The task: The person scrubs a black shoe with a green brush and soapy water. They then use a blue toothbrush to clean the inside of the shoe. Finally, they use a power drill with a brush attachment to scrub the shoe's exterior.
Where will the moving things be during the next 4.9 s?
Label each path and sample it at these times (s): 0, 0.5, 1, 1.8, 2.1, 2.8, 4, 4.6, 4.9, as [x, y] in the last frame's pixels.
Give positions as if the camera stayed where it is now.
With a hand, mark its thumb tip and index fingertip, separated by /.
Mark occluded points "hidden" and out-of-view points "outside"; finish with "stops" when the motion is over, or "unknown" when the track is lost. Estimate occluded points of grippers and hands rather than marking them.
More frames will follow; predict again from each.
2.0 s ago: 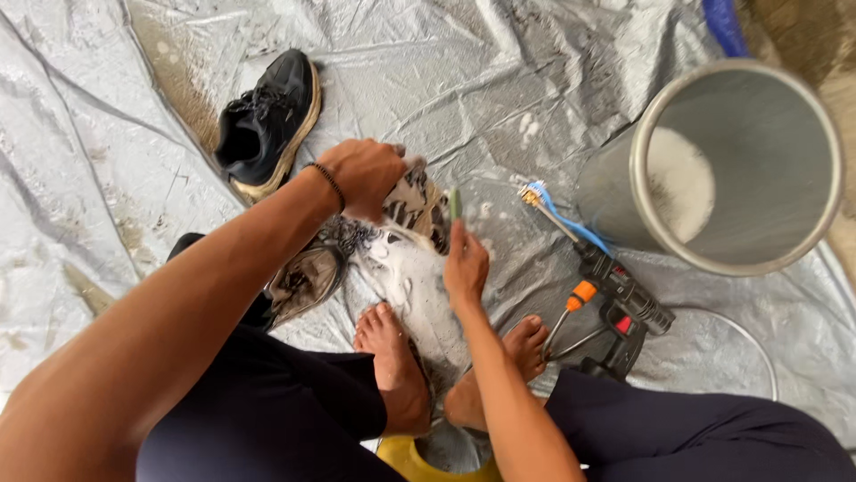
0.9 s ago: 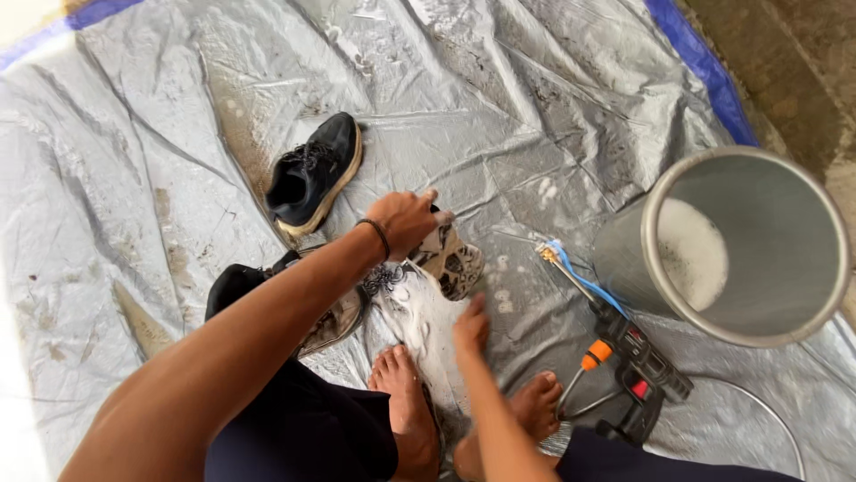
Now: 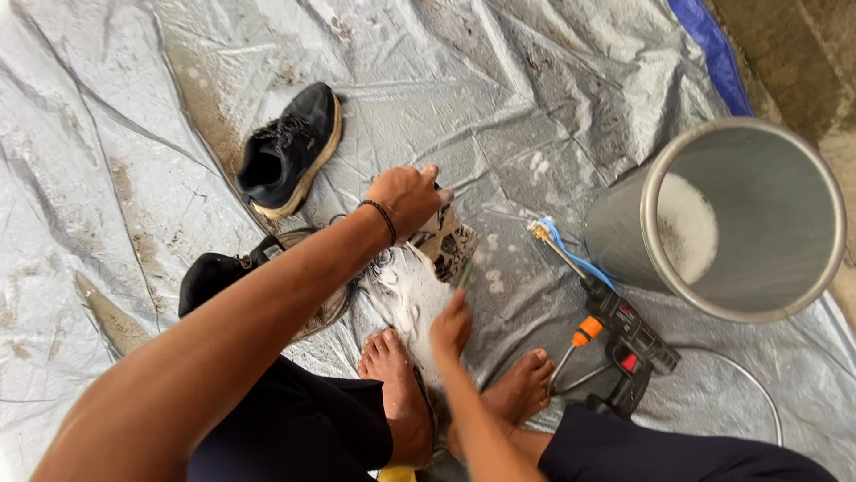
dark sneaker with white patterned sole: [439, 237] [441, 241] [444, 239] [439, 240] [441, 253] [441, 244] [452, 242] [454, 248] [459, 249]
green scrub brush: [465, 276] [469, 282] [465, 277] [487, 252] [477, 260] [481, 244] [460, 283] [473, 261] [476, 258]
left hand: [403, 229]/[438, 207] [391, 238]/[431, 208] [414, 216]/[437, 212] [383, 231]/[432, 202] [396, 225]/[433, 210] [400, 217]/[431, 203] [424, 211]/[441, 212] [448, 218]/[448, 219] [453, 220]/[450, 220]
right hand: [461, 301]/[446, 313] [467, 295]/[452, 308] [463, 299]/[443, 312] [477, 273]/[457, 292] [477, 277]/[459, 290] [483, 260]/[462, 287] [459, 296]/[437, 316] [473, 280]/[452, 303] [474, 276]/[454, 297]

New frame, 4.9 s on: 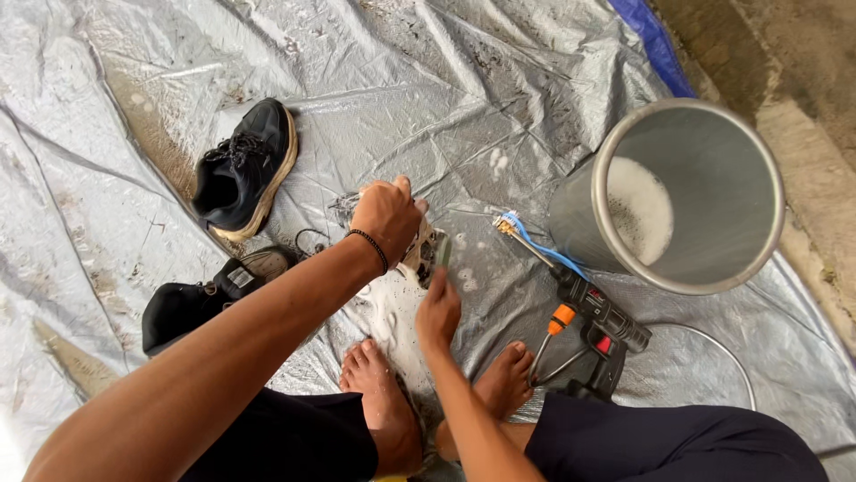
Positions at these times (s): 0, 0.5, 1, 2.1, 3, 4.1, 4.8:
green scrub brush: [443, 256] [438, 257] [431, 265] [437, 277] [432, 246] [426, 253] [440, 258]
left hand: [413, 221]/[412, 221] [415, 217]/[411, 217] [403, 217]/[398, 221] [426, 223]/[409, 211] [405, 253]/[403, 226] [377, 249]/[398, 210] [386, 247]/[399, 213]
right hand: [442, 274]/[426, 297] [436, 277]/[426, 297] [429, 282]/[420, 301] [434, 297]/[426, 317] [436, 267]/[422, 294] [423, 274]/[426, 292] [435, 275]/[435, 298]

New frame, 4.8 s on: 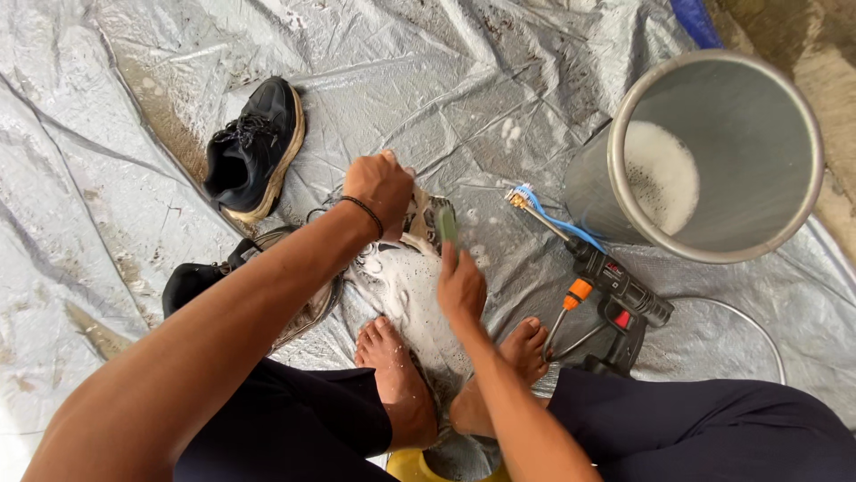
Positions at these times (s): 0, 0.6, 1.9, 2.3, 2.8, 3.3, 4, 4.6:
dark sneaker with white patterned sole: [423, 218] [419, 213] [430, 221] [433, 225] [437, 225] [442, 229] [412, 241] [390, 258]
green scrub brush: [448, 230] [450, 254] [469, 221] [461, 237] [467, 223] [465, 225] [510, 213] [642, 173]
left hand: [391, 220]/[404, 185] [382, 223]/[396, 183] [418, 198]/[412, 189] [422, 193]/[409, 190] [426, 206]/[413, 196] [430, 203]/[419, 199] [391, 257]/[379, 223] [462, 298]/[449, 230]
right hand: [443, 248]/[444, 271] [450, 269]/[438, 294] [468, 242]/[450, 272] [457, 248]/[443, 269] [472, 238]/[455, 274] [472, 242]/[447, 274] [506, 234]/[492, 264] [634, 195]/[655, 209]

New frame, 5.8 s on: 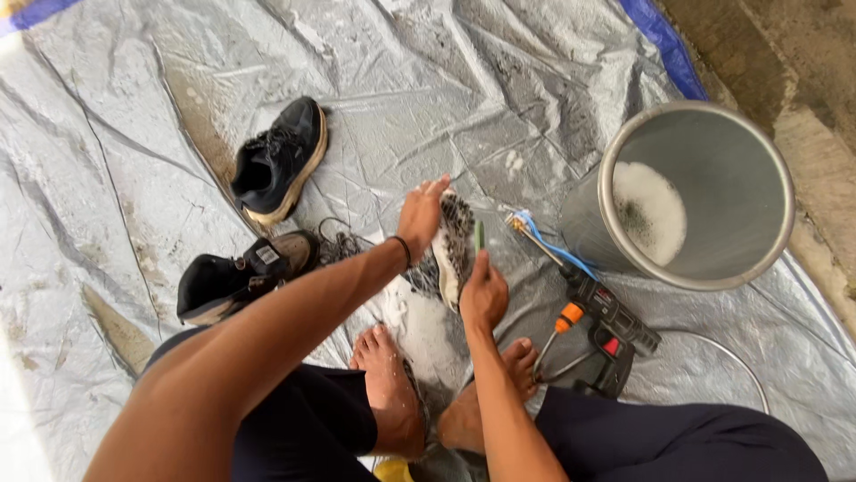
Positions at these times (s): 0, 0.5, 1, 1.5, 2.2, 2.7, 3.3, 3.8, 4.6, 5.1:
dark sneaker with white patterned sole: [448, 244] [449, 251] [448, 217] [449, 217] [441, 213] [428, 207] [430, 212] [429, 219] [427, 176] [428, 184]
green scrub brush: [480, 238] [483, 243] [469, 211] [467, 195] [469, 238] [457, 228] [448, 234] [466, 272] [495, 318] [495, 318]
left hand: [451, 184]/[450, 195] [452, 194]/[453, 204] [451, 183]/[446, 198] [441, 183]/[443, 198] [429, 176]/[435, 192] [402, 172]/[408, 182] [406, 170]/[410, 186] [441, 166]/[430, 173] [453, 195]/[404, 189] [442, 206]/[438, 178]
right hand: [478, 259]/[466, 282] [485, 268]/[471, 302] [466, 240]/[448, 258] [466, 225]/[448, 247] [469, 254]/[451, 274] [457, 248]/[446, 265] [450, 243]/[435, 265] [467, 281]/[454, 310] [598, 222]/[581, 230] [617, 191]/[610, 203]

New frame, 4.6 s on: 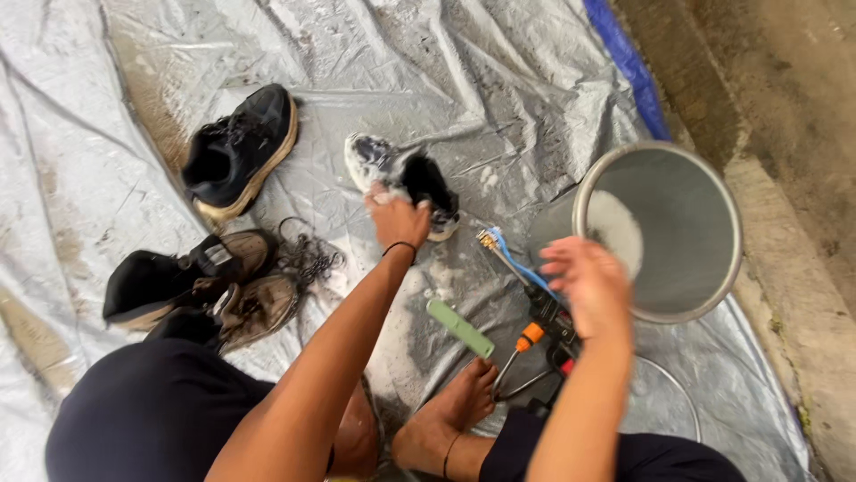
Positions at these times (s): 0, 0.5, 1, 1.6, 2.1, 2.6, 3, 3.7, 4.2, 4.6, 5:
dark sneaker with white patterned sole: [404, 183] [403, 190] [433, 256] [434, 260] [433, 260] [434, 260] [436, 261] [431, 260] [424, 252] [431, 263] [431, 262]
blue long-handled toothbrush: [523, 268] [523, 268] [523, 268] [523, 268] [500, 246] [500, 249] [463, 234] [461, 266] [440, 271] [462, 291] [468, 293]
left hand: [429, 206]/[377, 194] [415, 215]/[413, 185] [433, 283]/[432, 238] [444, 292]/[433, 248] [444, 293]/[433, 248] [443, 295]/[432, 249] [446, 293]/[430, 256] [443, 295]/[428, 257] [441, 299]/[432, 259] [442, 300]/[409, 246] [436, 291]/[408, 248]
right hand: [571, 249]/[554, 255] [585, 217]/[577, 227] [578, 244]/[570, 258] [538, 245]/[511, 240] [509, 254]/[511, 261] [504, 257]/[509, 262] [473, 260]/[475, 243] [469, 278]/[489, 294] [441, 280]/[454, 294] [480, 313]/[494, 335] [490, 316]/[500, 335]

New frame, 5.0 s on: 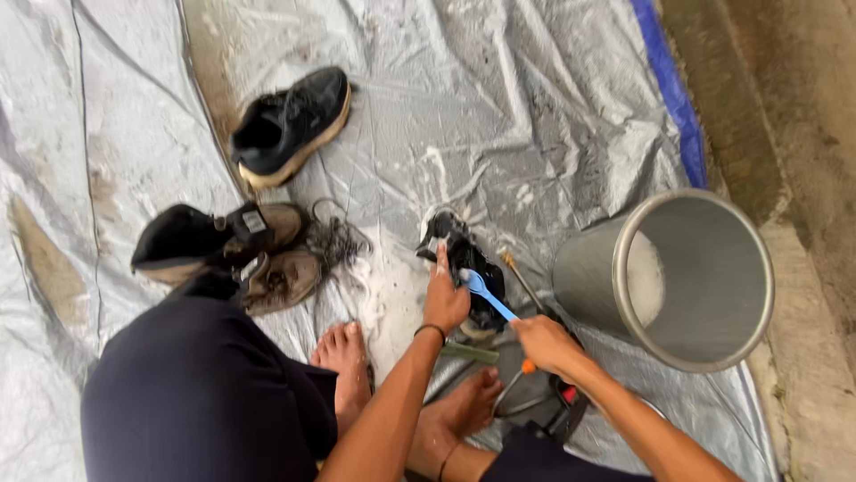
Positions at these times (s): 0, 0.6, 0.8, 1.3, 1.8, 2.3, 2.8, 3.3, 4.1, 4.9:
blue long-handled toothbrush: [495, 301] [485, 309] [471, 263] [483, 278] [486, 291] [491, 319] [491, 313] [479, 316] [469, 271] [504, 301]
left hand: [463, 293]/[442, 246] [459, 271]/[447, 246] [455, 268]/[445, 244] [460, 269]/[451, 242] [463, 265]/[455, 238] [461, 268]/[453, 241] [458, 268]/[453, 241] [452, 261]/[449, 239] [452, 271]/[445, 245] [465, 295]/[453, 245]
right hand: [513, 329]/[517, 349] [486, 338]/[500, 350] [466, 290]/[472, 308] [478, 320]/[490, 326] [486, 330]/[495, 340] [497, 352]/[510, 363] [512, 328]/[521, 341] [509, 337]/[499, 357] [479, 289]/[471, 299] [510, 341]/[517, 347]

